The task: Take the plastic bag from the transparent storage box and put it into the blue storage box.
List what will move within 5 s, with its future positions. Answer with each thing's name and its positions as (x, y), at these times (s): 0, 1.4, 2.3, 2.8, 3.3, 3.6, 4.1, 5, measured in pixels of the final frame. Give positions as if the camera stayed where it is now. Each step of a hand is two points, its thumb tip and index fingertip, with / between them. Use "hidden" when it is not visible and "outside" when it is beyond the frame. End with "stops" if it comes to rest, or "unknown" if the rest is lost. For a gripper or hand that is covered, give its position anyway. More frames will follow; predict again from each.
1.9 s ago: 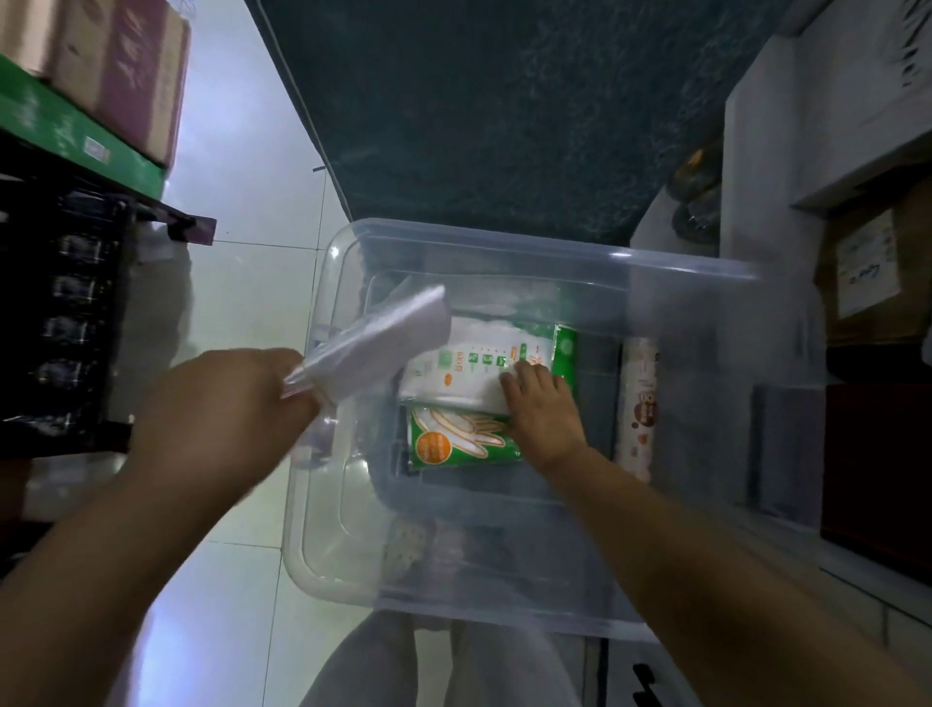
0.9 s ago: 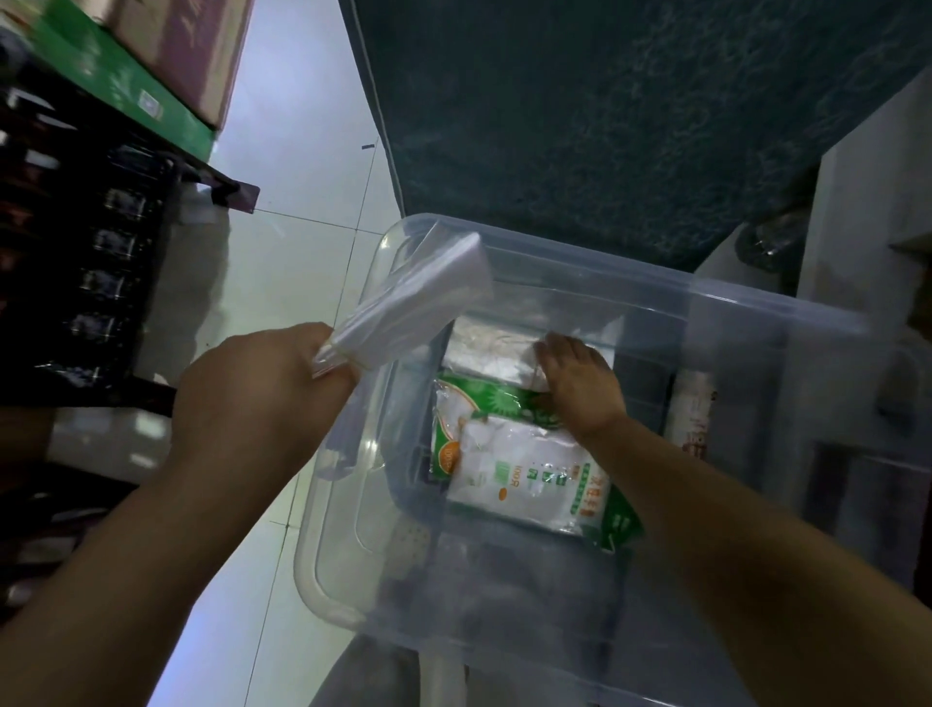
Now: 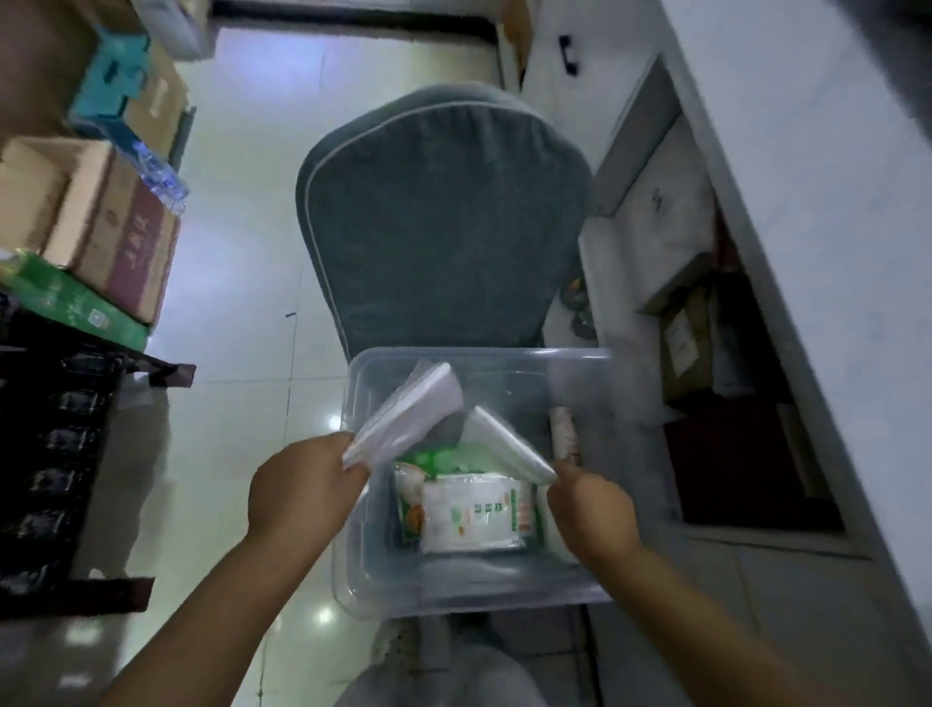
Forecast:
folded plastic bag bundle: (406, 415) hidden hidden hidden hidden outside outside outside

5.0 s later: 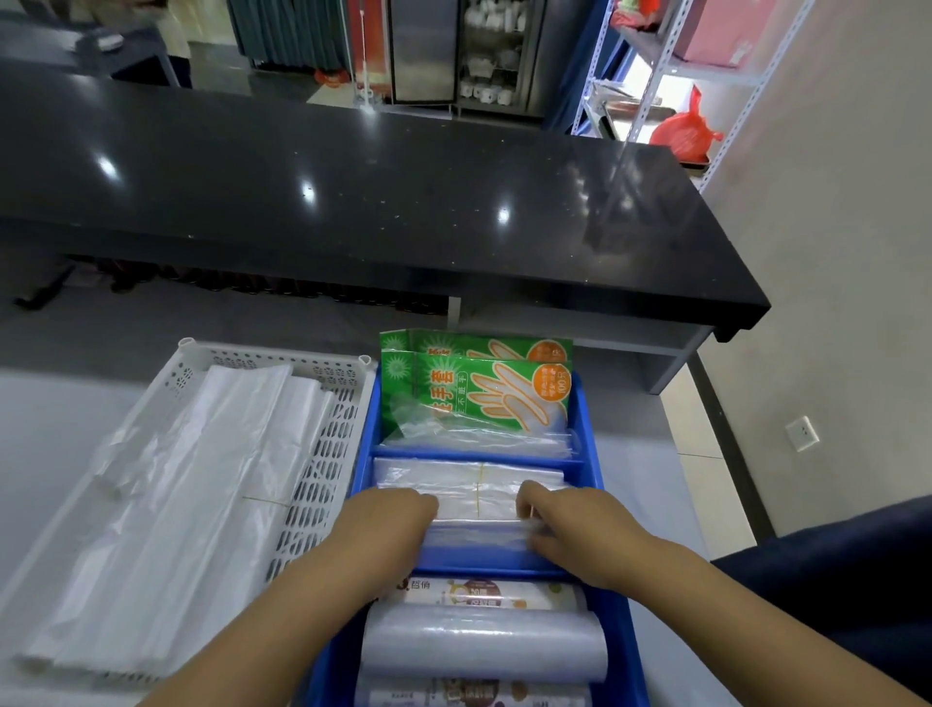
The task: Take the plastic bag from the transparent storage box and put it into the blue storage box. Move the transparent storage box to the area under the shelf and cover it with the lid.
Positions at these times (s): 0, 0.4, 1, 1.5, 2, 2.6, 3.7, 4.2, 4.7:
left hand: (411, 520)/(423, 517) (352, 575)/(384, 542) outside unknown
right hand: (526, 532)/(520, 514) (524, 521)/(531, 499) outside/(226, 674) outside outside outside outside outside outside

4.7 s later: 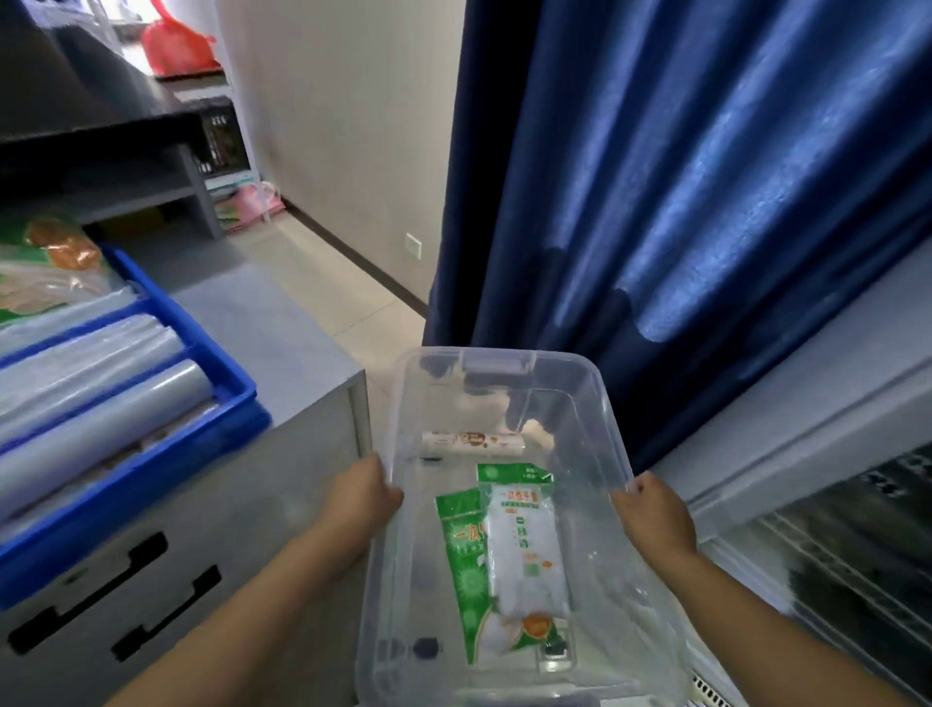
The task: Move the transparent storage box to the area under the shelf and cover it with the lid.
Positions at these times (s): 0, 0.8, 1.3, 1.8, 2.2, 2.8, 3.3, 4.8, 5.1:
transparent storage box: (513, 536) (473, 298) (392, 246) (343, 196) (284, 148) (165, 111) (60, 89) outside outside
left hand: (393, 486)/(380, 480) (394, 266)/(385, 261) (311, 217)/(303, 214) (266, 166)/(258, 165) (213, 120)/(208, 116) (77, 77)/(70, 76) outside outside outside
right hand: (618, 491)/(631, 506) (535, 248)/(543, 247) (432, 190)/(437, 191) (373, 145)/(379, 145) (305, 101)/(310, 94) (184, 63)/(190, 59) (77, 44)/(81, 36) outside (20, 100)/(26, 99)

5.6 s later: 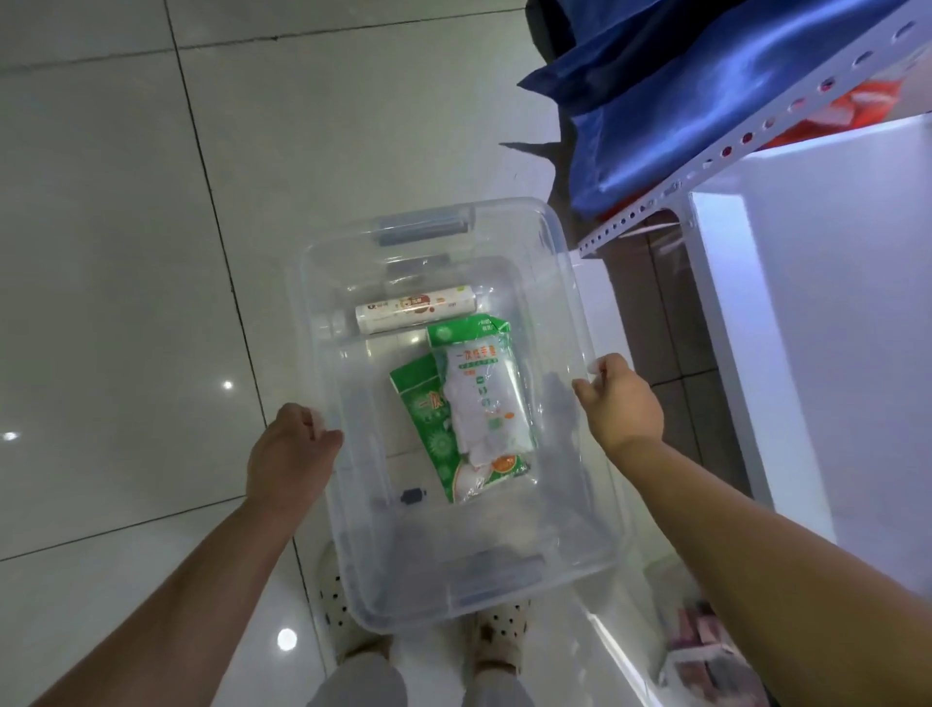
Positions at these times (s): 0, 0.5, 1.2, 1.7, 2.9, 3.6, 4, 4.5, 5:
transparent box lid: outside outside outside outside (463, 371) (473, 366) (483, 374) (476, 404) (480, 429)
left hand: (333, 432)/(321, 430) (344, 426)/(333, 386) (758, 623)/(766, 521) outside (241, 410)/(302, 425) (265, 418)/(307, 428) (315, 433)/(388, 443) (362, 352)/(400, 316) (415, 259)/(397, 253)
right hand: (579, 377)/(593, 373) (615, 425)/(625, 398) outside outside (339, 646)/(391, 624) (475, 576)/(496, 609) (526, 585)/(544, 596) (518, 555)/(556, 538) (496, 464)/(517, 450)

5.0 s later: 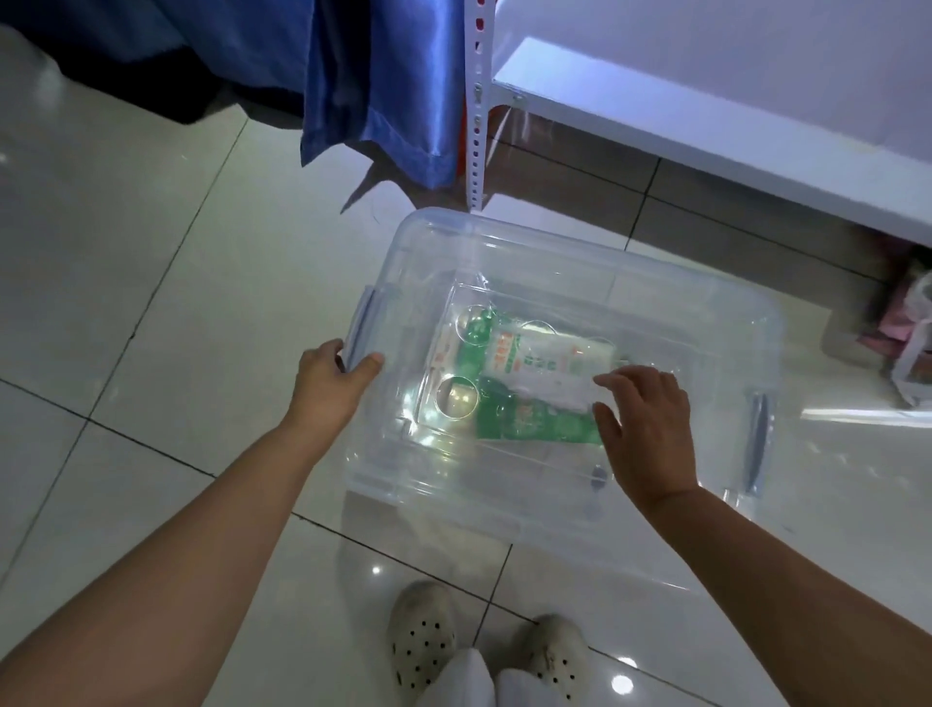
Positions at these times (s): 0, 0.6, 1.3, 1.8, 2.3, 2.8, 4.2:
transparent storage box: (553, 396) (561, 398) (558, 400) (561, 402) (836, 399) outside outside
transparent box lid: (561, 396) (560, 399) (557, 400) (558, 400) (782, 401) outside outside
left hand: (378, 352)/(362, 363) (379, 353)/(369, 345) (398, 331)/(378, 292) (385, 367)/(371, 383) (450, 180)/(415, 230) outside outside
right hand: (602, 411)/(604, 384) (721, 424)/(771, 404) (752, 432)/(782, 411) (749, 436)/(766, 440) outside outside outside

